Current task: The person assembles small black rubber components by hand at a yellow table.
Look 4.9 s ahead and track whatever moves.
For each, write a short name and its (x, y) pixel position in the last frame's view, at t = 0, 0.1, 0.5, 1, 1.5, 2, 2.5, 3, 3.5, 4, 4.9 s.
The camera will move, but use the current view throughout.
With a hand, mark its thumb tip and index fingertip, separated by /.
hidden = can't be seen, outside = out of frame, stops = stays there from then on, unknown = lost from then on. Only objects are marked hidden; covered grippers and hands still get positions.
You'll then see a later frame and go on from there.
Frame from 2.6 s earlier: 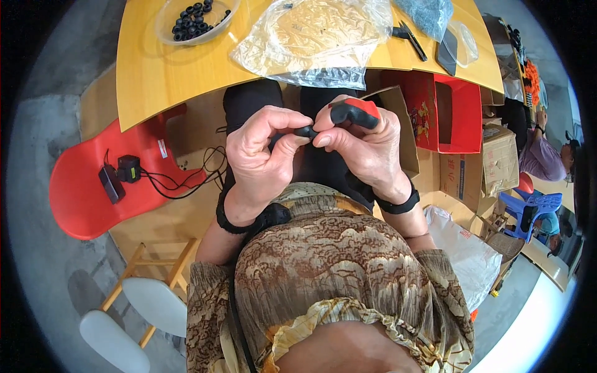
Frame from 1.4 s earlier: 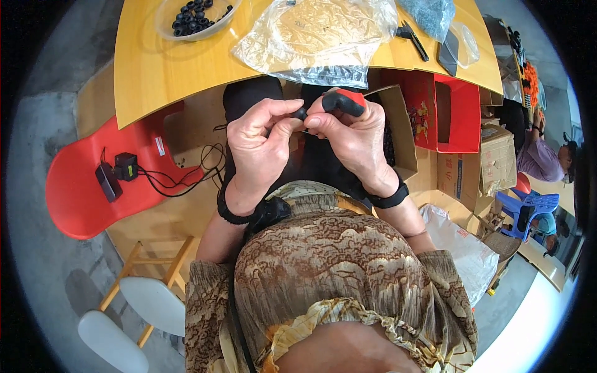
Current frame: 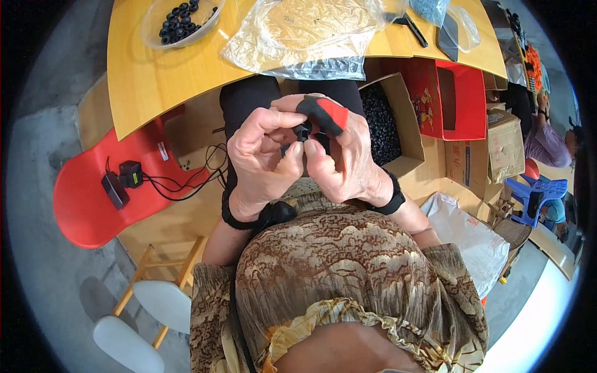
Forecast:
round black hollow housing: (302, 129) (303, 128) (298, 122) (307, 114) (379, 116) hidden hidden hidden hidden hidden hidden
small black plunger insert: (302, 138) (304, 136) (300, 129) (312, 121) hidden hidden hidden hidden hidden hidden hidden
small black plunger insert: hidden hidden hidden hidden hidden hidden hidden hidden hidden outside (318, 22)
left hand: (303, 144)/(300, 119) (303, 142)/(299, 118) (300, 130)/(293, 111) (308, 127)/(301, 93) (322, 134)/(310, 97) (283, 109)/(273, 90) (191, 51)/(187, 48) (192, 27)/(193, 22) (191, 33)/(196, 28) (187, 23)/(187, 19) outside
right hand: (314, 144)/(297, 112) (314, 144)/(296, 112) (311, 133)/(297, 105) (317, 133)/(313, 101) (386, 127)/(386, 116) (407, 116)/(416, 104) outside outside outside outside (319, 28)/(315, 21)

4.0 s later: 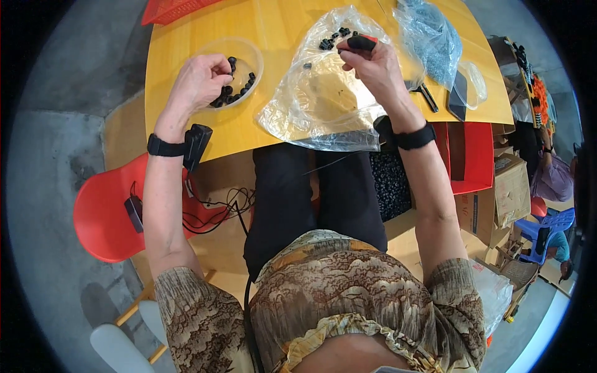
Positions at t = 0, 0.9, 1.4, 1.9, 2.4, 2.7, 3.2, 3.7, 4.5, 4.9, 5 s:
round black hollow housing: hidden hidden hidden hidden hidden hidden hidden hidden (212, 68) (311, 158) (318, 162)
small black plunger insert: (340, 51) (343, 97) (354, 122) (354, 123) (352, 128) (357, 137) (358, 130) (353, 125) (362, 126) (355, 150) (356, 157)
left hand: (225, 80)/(225, 75) (269, 52)/(265, 46) (307, 57)/(314, 44) (228, 54)/(238, 43) (330, 38)/(334, 28) (337, 39)/(341, 28) (303, 35)/(304, 25) (218, 100)/(222, 83) (219, 75)/(223, 68) (310, 160)/(312, 146) (315, 167)/(318, 152)
right hand: (343, 54)/(339, 51) (344, 103)/(341, 96) (354, 129)/(351, 121) (354, 131)/(352, 122) (351, 136)/(349, 128) (355, 146)/(353, 138) (356, 137)/(354, 129) (355, 132)/(354, 124) (360, 134)/(360, 123) (352, 157)/(354, 143) (352, 164)/(354, 148)

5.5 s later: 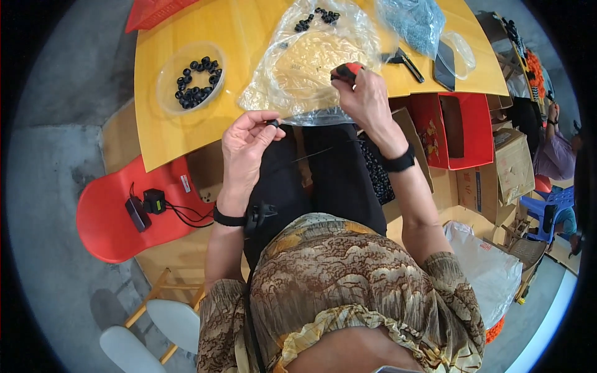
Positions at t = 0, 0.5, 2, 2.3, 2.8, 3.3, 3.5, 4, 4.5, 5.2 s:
round black hollow housing: (272, 124) (275, 104) (303, 172) (305, 185) (305, 186) (284, 163) (282, 160) (282, 162) (297, 166) (310, 186)
small black plunger insert: (334, 77) hidden (335, 73) (335, 73) (335, 73) (335, 73) (335, 73) (335, 109) (334, 156) (327, 186)
tiny metal spring: hidden hidden (312, 170) (313, 183) (308, 187) (287, 163) (285, 159) (285, 161) (300, 165) (314, 184)
left hand: (275, 128)/(277, 116) (276, 109)/(281, 99) (303, 173)/(303, 163) (311, 189)/(306, 175) (310, 194)/(300, 174) (288, 167)/(286, 156) (283, 164)/(283, 151) (286, 165)/(283, 153) (303, 171)/(298, 158) (315, 191)/(308, 177)
right hand: (336, 84)/(338, 78) (308, 68)/(309, 62) (319, 171)/(320, 166) (313, 192)/(320, 178) (311, 196)/(318, 184) (348, 91)/(354, 83) (338, 71)/(342, 61) (336, 67)/(342, 63) (347, 158)/(336, 148) (332, 194)/(329, 181)

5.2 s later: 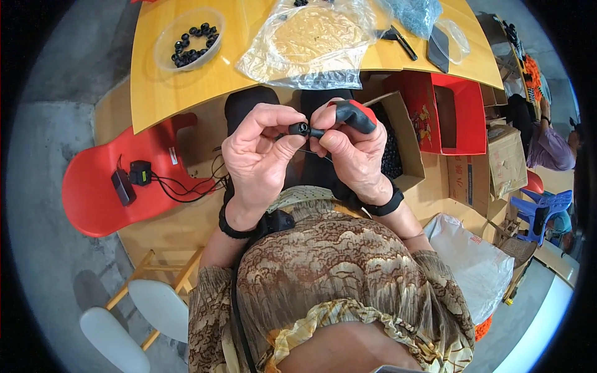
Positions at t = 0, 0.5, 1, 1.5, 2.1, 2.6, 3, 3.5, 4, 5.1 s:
round black hollow housing: (298, 130) (302, 132) (304, 137) (306, 142) (305, 129) (299, 116) (297, 120) (303, 122) (306, 117) (308, 108)
small black plunger insert: (317, 133) (318, 136) (317, 139) (316, 143) (315, 132) (310, 132) (306, 131) (302, 131) (303, 125) (312, 118)
left hand: (304, 136)/(297, 120) (307, 137)/(301, 120) (309, 138)/(305, 126) (309, 141)/(308, 130) (301, 130)/(306, 119) (293, 123)/(299, 103) (294, 130)/(296, 105) (299, 136)/(300, 108) (301, 132)/(302, 107) (310, 125)/(295, 90)
right hand: (322, 137)/(319, 125) (315, 144)/(323, 131) (315, 145)/(325, 135) (316, 142)/(321, 139) (319, 131)/(321, 126) (303, 124)/(308, 119) (307, 123)/(308, 119) (314, 131)/(312, 99) (314, 131)/(298, 101) (321, 123)/(317, 91)

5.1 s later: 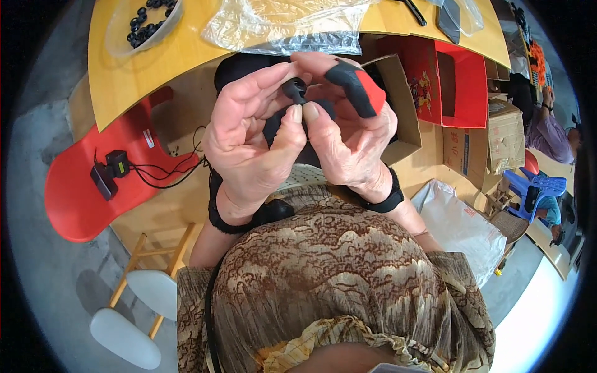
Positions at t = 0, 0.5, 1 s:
round black hollow housing: (294, 88) (298, 93) (289, 111)
left hand: (297, 110)/(275, 65) (291, 110)/(289, 81) (273, 115)/(276, 98)
right hand: (312, 106)/(306, 65) (307, 109)/(310, 81) (292, 117)/(284, 97)

